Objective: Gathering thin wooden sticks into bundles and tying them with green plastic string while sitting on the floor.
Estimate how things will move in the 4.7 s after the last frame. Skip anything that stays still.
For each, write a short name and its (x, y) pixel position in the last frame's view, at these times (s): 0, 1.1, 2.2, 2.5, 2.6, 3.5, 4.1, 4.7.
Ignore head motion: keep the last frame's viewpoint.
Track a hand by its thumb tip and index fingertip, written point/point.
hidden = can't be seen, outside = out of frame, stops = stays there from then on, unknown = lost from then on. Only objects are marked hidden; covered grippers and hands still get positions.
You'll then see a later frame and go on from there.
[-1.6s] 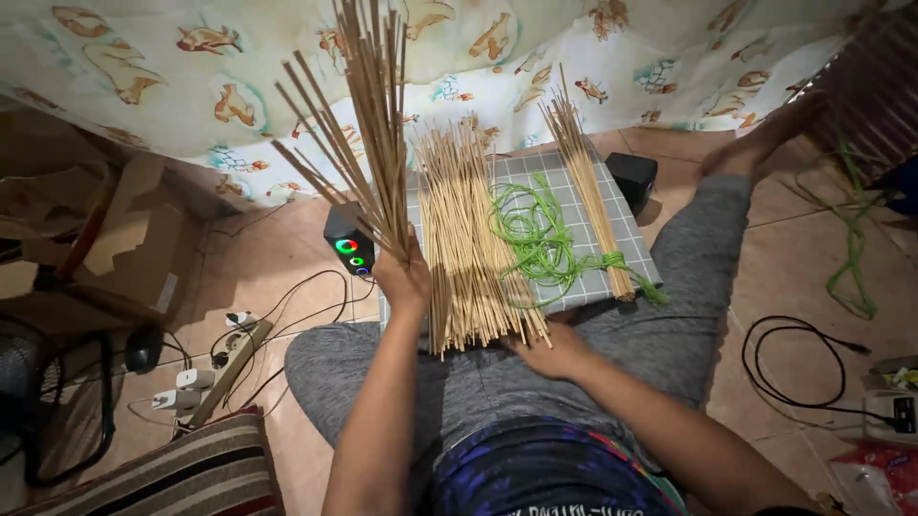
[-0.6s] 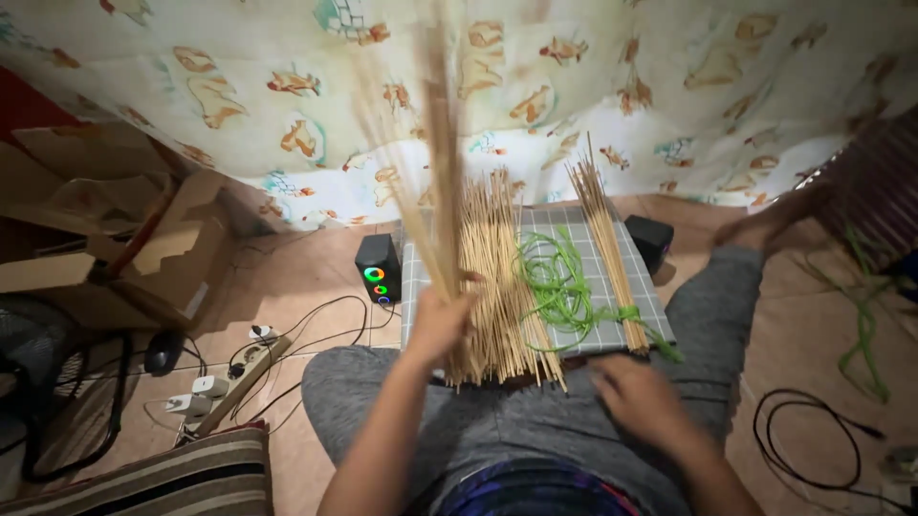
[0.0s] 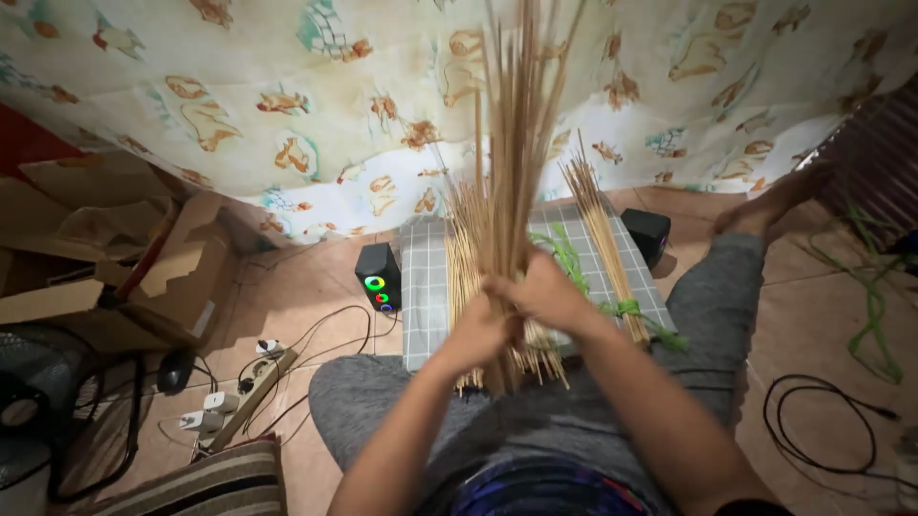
bundle of thin wooden sticks: (508, 193) (427, 193) (409, 202) (397, 189) (382, 205) (389, 205) (385, 202) (374, 198)
few thin wooden sticks: hidden (497, 286) (562, 286) hidden hidden hidden hidden hidden
few thin wooden sticks: hidden hidden hidden hidden hidden (493, 282) (529, 278) (542, 277)
left hand: (532, 321)/(534, 316) (434, 275)/(437, 271) (446, 270)/(449, 265) (484, 271)/(495, 263) (472, 268)/(475, 264) (426, 284)/(433, 275) stops
right hand: (471, 285)/(481, 254) (502, 333)/(507, 317) (586, 344)/(577, 328) (504, 328)/(492, 320) (498, 324)/(492, 310) (502, 328)/(505, 300) (570, 328)/(564, 305) (584, 318)/(590, 304)

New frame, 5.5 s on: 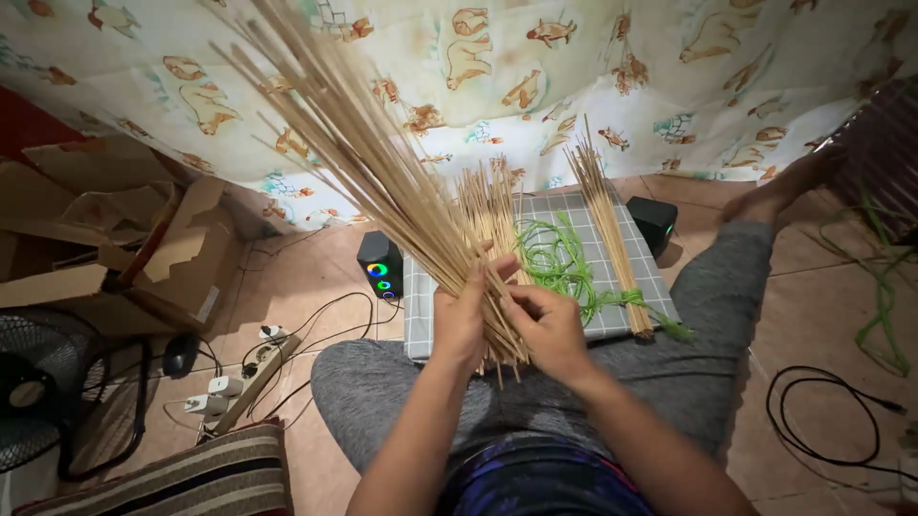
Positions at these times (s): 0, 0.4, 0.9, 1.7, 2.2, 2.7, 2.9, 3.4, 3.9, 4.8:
bundle of thin wooden sticks: (393, 193) (370, 197) (379, 196) (559, 217) (365, 176) (380, 180) (377, 180) (395, 181) (393, 163) (412, 168)
green plastic string: hidden hidden hidden hidden hidden (568, 281) (581, 256) (552, 235) (527, 262) (554, 267)
left hand: (475, 256)/(489, 244) (472, 258)/(469, 237) (496, 272)/(501, 260) (534, 356)/(527, 319) (427, 239)/(429, 246) (424, 252)/(431, 266) (424, 250)/(432, 260) (428, 248)/(433, 260) (460, 206)/(469, 214) (487, 225)/(492, 234)
right hand: (505, 302)/(500, 295) (514, 299)/(503, 284) (550, 284)/(524, 272) (490, 296)/(496, 282) (568, 327)/(559, 304) (583, 296)/(588, 290) (592, 236)/(596, 236) (552, 182)/(553, 175) (543, 264)/(534, 253) (556, 266)/(565, 221)

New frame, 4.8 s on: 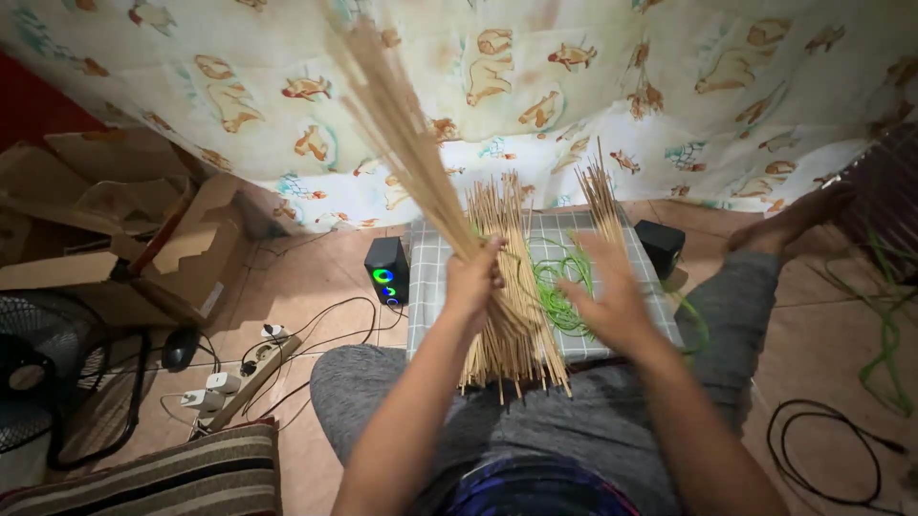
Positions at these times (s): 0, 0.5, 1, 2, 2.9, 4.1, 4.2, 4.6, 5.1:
bundle of thin wooden sticks: (426, 179) (419, 196) (427, 182) (410, 196) (367, 275) (427, 319) (404, 316) (416, 315) (386, 298)
green plastic string: (559, 284) (625, 296) (663, 304) (676, 356) (688, 348) (686, 335) (683, 331) (629, 358) (661, 305)
left hand: (496, 238)/(500, 247) (479, 238)/(487, 247) (485, 228)/(494, 239) (494, 247)/(505, 262) (490, 335)/(498, 322) (548, 339)/(527, 336) (534, 340)/(515, 328) (555, 338)/(516, 319) (519, 275)/(509, 270)
right hand: (561, 283)/(573, 238) (542, 285)/(530, 260) (515, 262)/(511, 234) (493, 323)/(499, 327) (528, 325)/(524, 311) (635, 249)/(537, 246) (643, 242)/(552, 235) (629, 245)/(523, 260) (535, 305)/(526, 290)

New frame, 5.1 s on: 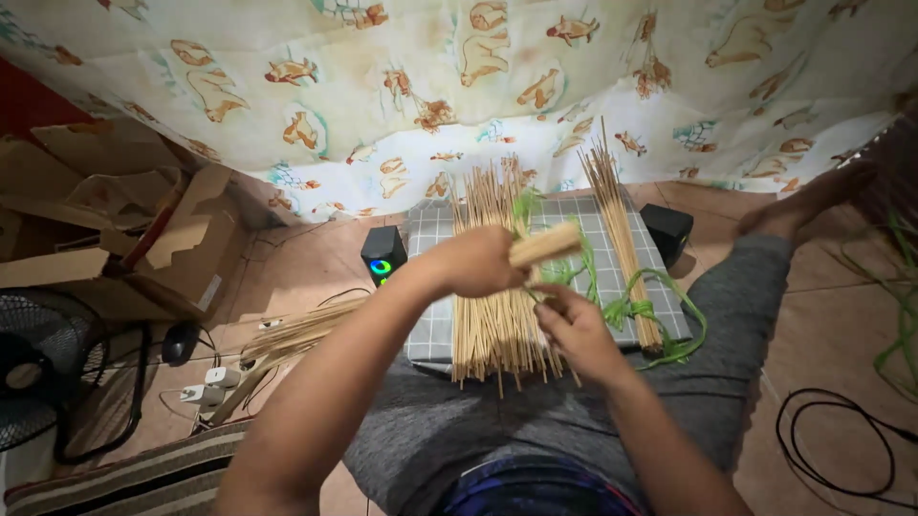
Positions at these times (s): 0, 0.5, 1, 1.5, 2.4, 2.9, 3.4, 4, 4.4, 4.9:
bundle of thin wooden sticks: (380, 301) (359, 291) (320, 288) (369, 343) (331, 301) (354, 322) (384, 328) (406, 339) (436, 376) (498, 395)
green plastic string: (674, 308) (581, 299) (558, 290) (552, 304) (516, 302) (527, 302) (541, 297) (559, 348) (526, 297) (547, 277)
left hand: (521, 277)/(511, 270) (516, 314)/(506, 318) (477, 277)/(482, 291) (520, 316)/(523, 303) (475, 297)/(474, 301) (491, 302)/(483, 308) (509, 308)/(504, 309) (518, 337)/(511, 343) (526, 312)/(510, 303) (541, 266)/(555, 286)
right hand: (538, 306)/(530, 289) (574, 257)/(564, 262) (546, 347)/(549, 349) (524, 330)/(525, 349) (578, 366)/(567, 358) (534, 366)/(530, 368) (548, 320)/(539, 323) (546, 290)/(541, 305) (569, 322)/(557, 338) (557, 277)/(560, 305)

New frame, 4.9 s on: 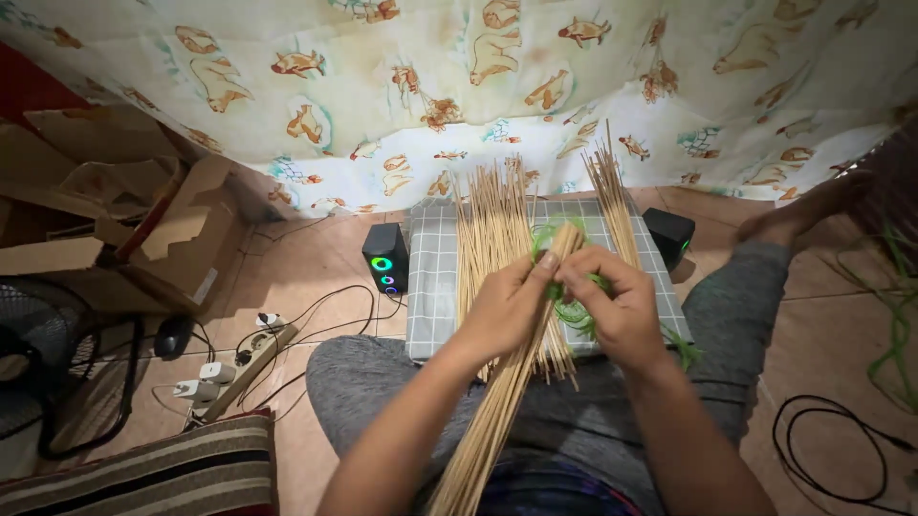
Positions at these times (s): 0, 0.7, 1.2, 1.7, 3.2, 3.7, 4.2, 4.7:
green plastic string: (552, 272) (542, 281) (538, 277) (547, 278) (560, 276) (553, 280) (560, 290) (560, 291)
left hand: (547, 261)/(559, 281) (495, 263)/(519, 275) (558, 260)/(554, 259) (529, 246)/(541, 281) (542, 292)/(555, 287) (542, 289)/(553, 292) (545, 291)/(554, 290) (540, 275)/(551, 289)
right hand: (563, 272)/(565, 300) (591, 270)/(567, 242) (556, 286)/(536, 281) (548, 290)/(552, 293) (567, 287)/(599, 256) (556, 290)/(556, 276) (569, 295)/(579, 328) (606, 288)/(594, 263)

